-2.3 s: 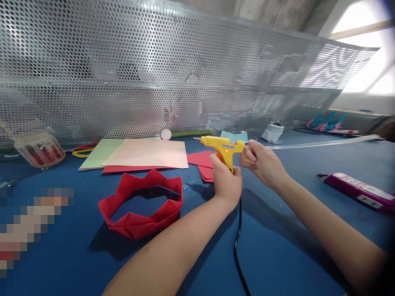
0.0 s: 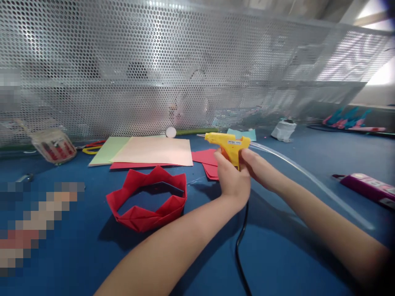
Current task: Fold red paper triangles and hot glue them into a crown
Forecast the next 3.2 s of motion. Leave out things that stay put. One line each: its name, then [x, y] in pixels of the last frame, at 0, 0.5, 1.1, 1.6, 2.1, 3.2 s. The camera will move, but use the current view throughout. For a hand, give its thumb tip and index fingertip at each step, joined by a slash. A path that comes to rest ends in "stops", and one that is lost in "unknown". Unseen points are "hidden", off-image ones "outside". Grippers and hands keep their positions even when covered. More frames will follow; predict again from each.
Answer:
yellow hot glue gun: [231, 146] [235, 154] [209, 194] [210, 208] [212, 215] [216, 232]
long translucent glue stick: [312, 177] [289, 160] [283, 165] [276, 171] [266, 201] [268, 232]
red folded paper crown: [148, 199] [148, 199] [156, 199] [151, 202] [151, 202] [157, 211]
left hand: [246, 152]/[235, 146] [286, 269]/[247, 193] [143, 230]/[154, 201] [139, 231]/[161, 217] [138, 244]/[163, 219] [140, 241]/[168, 228]
right hand: [231, 150]/[224, 149] [225, 163]/[220, 169] [211, 218]/[205, 217] [208, 226]/[209, 230] [204, 238]/[206, 236] [200, 251]/[221, 238]

